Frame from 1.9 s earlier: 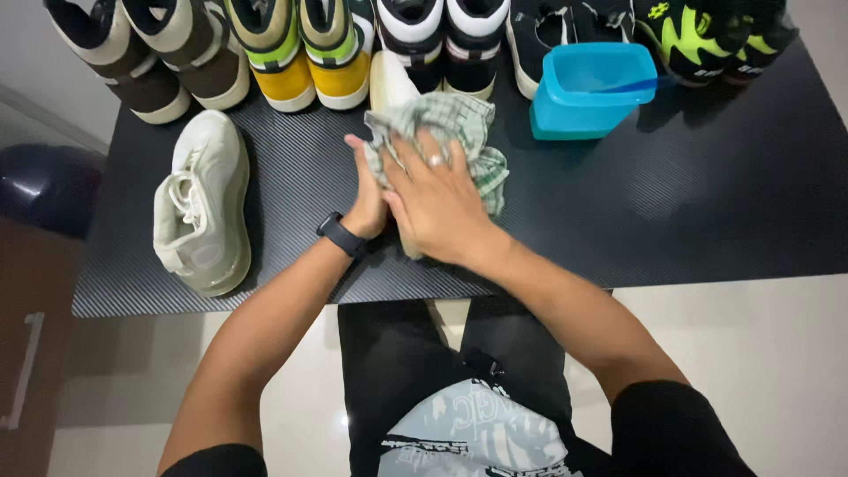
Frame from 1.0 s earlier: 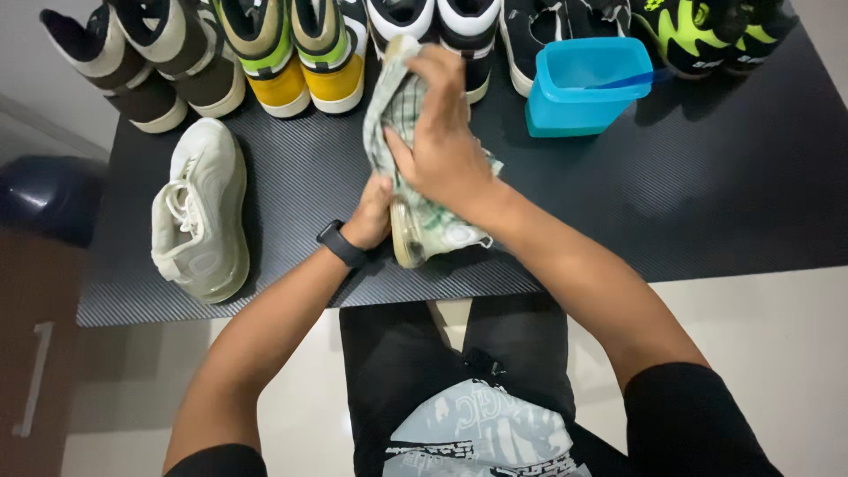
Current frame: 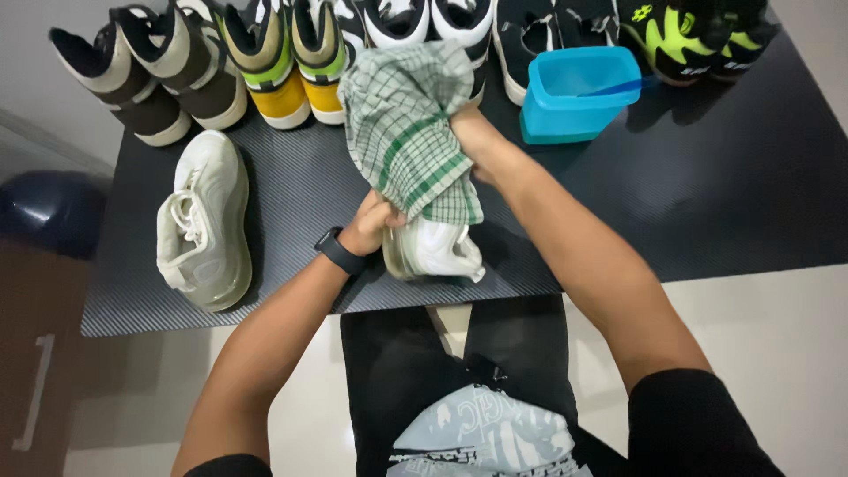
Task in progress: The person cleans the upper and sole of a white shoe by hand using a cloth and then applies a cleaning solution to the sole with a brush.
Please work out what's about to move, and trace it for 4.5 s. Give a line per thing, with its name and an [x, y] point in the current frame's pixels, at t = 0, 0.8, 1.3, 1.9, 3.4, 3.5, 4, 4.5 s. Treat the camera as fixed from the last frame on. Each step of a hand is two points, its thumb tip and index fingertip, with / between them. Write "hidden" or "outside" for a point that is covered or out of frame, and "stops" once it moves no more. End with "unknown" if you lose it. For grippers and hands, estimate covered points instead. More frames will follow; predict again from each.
white sneaker: [427, 199] [422, 187] [429, 182] [422, 198] [427, 197] [428, 194] [412, 170] [417, 180]
green checkered cloth: [408, 130] [437, 41] [451, 112] [389, 118] [381, 142] [375, 120] [403, 125] [412, 136]
left hand: [401, 219]/[407, 215] [408, 223]/[425, 189] [420, 211]/[426, 202] [390, 181]/[399, 149] [381, 180]/[398, 147] [408, 201]/[397, 157] [403, 196]/[409, 155] [390, 188]/[400, 152]
right hand: [429, 83]/[423, 72] outside [464, 97]/[465, 83] [401, 165]/[417, 151] [419, 79]/[386, 67] [398, 38]/[369, 38] [428, 106]/[420, 100] [398, 133]/[390, 105]

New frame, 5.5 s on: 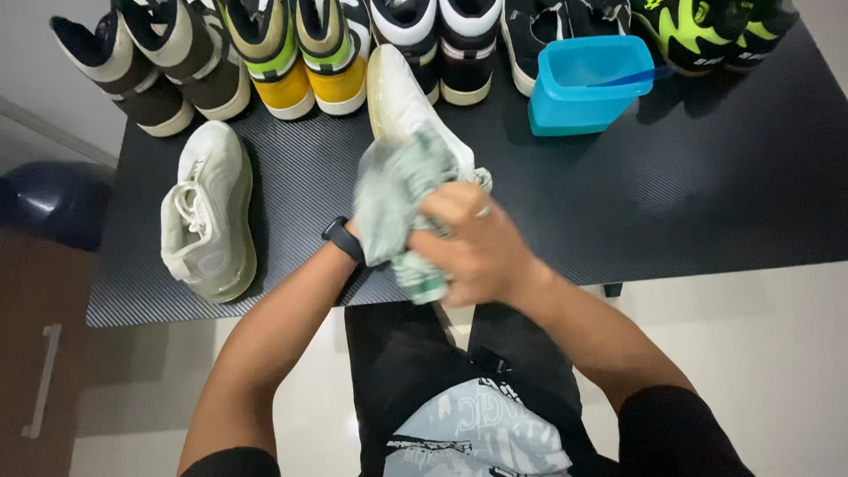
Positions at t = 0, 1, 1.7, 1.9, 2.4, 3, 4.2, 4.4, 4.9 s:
white sneaker: [413, 136] [441, 189] [436, 169] [444, 172] [399, 140] [406, 124] [413, 158] [413, 165] [387, 128]
green checkered cloth: [404, 205] [365, 65] [487, 155] [470, 75] [399, 179] [392, 137] [481, 152] [431, 77] [404, 146]
left hand: [400, 158]/[383, 125] [430, 226]/[431, 160] [433, 180]/[441, 173] [434, 179]/[444, 171] [401, 152]/[422, 133] [367, 176]/[411, 141] [403, 191]/[415, 156] [400, 192]/[411, 162] [388, 152]/[408, 142]
right hand: [419, 290]/[413, 239] [403, 80]/[378, 53] [465, 122]/[459, 127] [446, 60]/[482, 37] [406, 248]/[402, 220] [407, 168]/[369, 146] [429, 102]/[460, 84] [422, 74]/[433, 31] [414, 214]/[393, 165]

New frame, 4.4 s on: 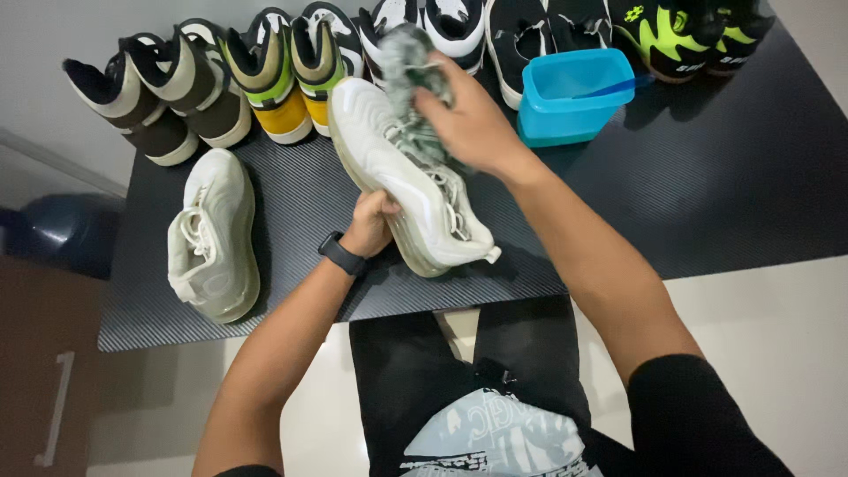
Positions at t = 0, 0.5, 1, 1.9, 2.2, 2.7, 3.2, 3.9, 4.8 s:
white sneaker: [408, 179] [381, 145] [401, 152] [382, 158] [389, 161] [409, 166] [422, 165] [431, 150] [422, 149]
green checkered cloth: [417, 95] [395, 162] [438, 199] [505, 114] [574, 147] [590, 183] [596, 185] stops
left hand: [396, 206]/[406, 176] [382, 167]/[402, 157] [365, 150]/[377, 138] [363, 176]/[392, 146] [366, 173]/[394, 146] [393, 173]/[402, 153] [411, 181]/[389, 161] [443, 209]/[401, 150] [423, 195]/[407, 147]
right hand: [407, 94]/[418, 52] [408, 227]/[386, 180] [441, 233]/[417, 222] [511, 90]/[508, 66] [606, 159]/[588, 140] [618, 176]/[605, 158] [463, 269]/[469, 198] [460, 231]/[470, 195] [446, 245]/[456, 210]

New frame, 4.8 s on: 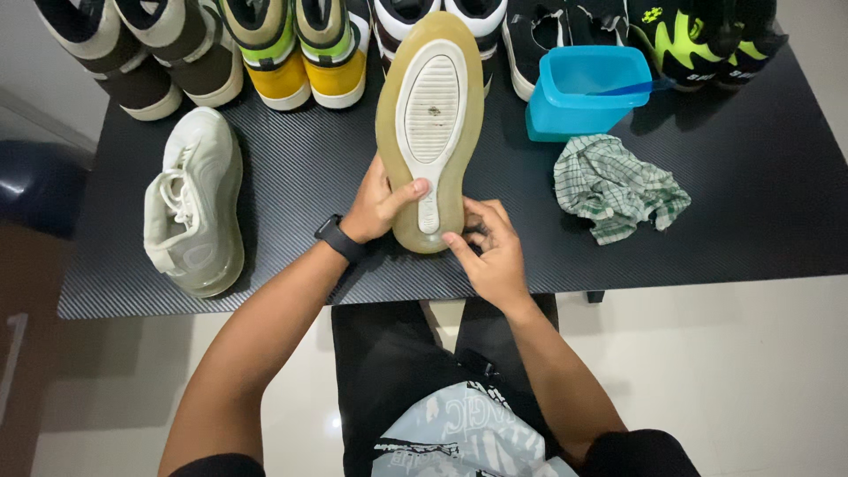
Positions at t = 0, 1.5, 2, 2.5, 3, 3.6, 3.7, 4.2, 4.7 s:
white sneaker: [431, 133] [395, 120] [398, 116] [394, 115] [389, 111] [387, 117] [391, 118] stops
blue toothbrush: [628, 89] [608, 92] [614, 90] [629, 92] [624, 100] [617, 88] [620, 89] [483, 86] [443, 59]
left hand: [427, 181]/[415, 129] [403, 163]/[398, 119] [408, 168]/[400, 127] [406, 163]/[399, 117] [397, 152]/[396, 114] [390, 152]/[390, 116] [392, 151]/[396, 113] [392, 149]/[386, 107] [389, 146]/[379, 100]
right hand: [446, 234]/[459, 199] [625, 86]/[618, 77] [643, 108]/[656, 89] [660, 123]/[655, 97] [639, 131]/[638, 108] [637, 130]/[632, 97] [641, 122]/[638, 94] [509, 124]/[498, 86] [483, 85]/[456, 53]

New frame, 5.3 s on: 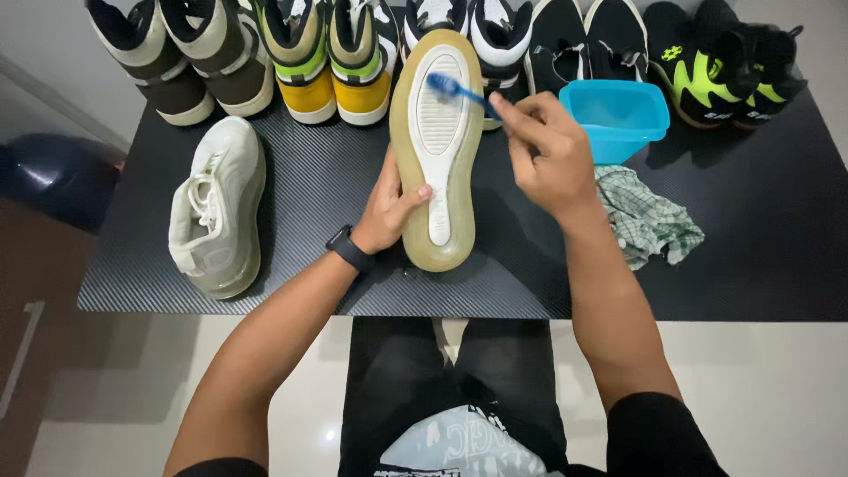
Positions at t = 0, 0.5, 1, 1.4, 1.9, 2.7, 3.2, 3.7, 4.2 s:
blue toothbrush: [477, 99] [484, 85] [488, 88] [470, 121] [481, 110] [492, 140] [476, 156] [474, 136] [482, 108]
right hand: [514, 127]/[494, 97] [522, 120]/[500, 88] [528, 124]/[508, 87] [516, 138]/[485, 116] [521, 132]/[496, 108] [530, 145]/[506, 137] [518, 151]/[489, 145] [526, 137]/[490, 130] [525, 125]/[499, 102]

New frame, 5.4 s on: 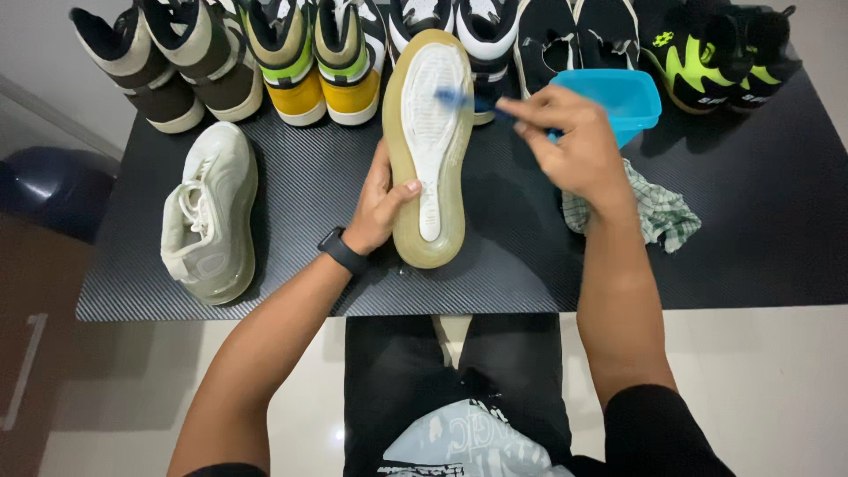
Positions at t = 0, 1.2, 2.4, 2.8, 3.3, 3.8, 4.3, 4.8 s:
blue toothbrush: [486, 105] [484, 86] [467, 117] [461, 163] [457, 178] [455, 192] [464, 156] [452, 170]
left hand: [415, 182]/[406, 127] [421, 182]/[409, 126] [404, 169]/[394, 121] [391, 157]/[389, 108] [407, 166]/[393, 110] [403, 165]/[392, 109] stops
right hand: [519, 125]/[498, 102] [513, 112]/[500, 86] [505, 128]/[477, 108] [504, 160]/[473, 156] [502, 156]/[464, 167] [496, 166]/[461, 170] [519, 146]/[477, 149] [496, 153]/[460, 166]

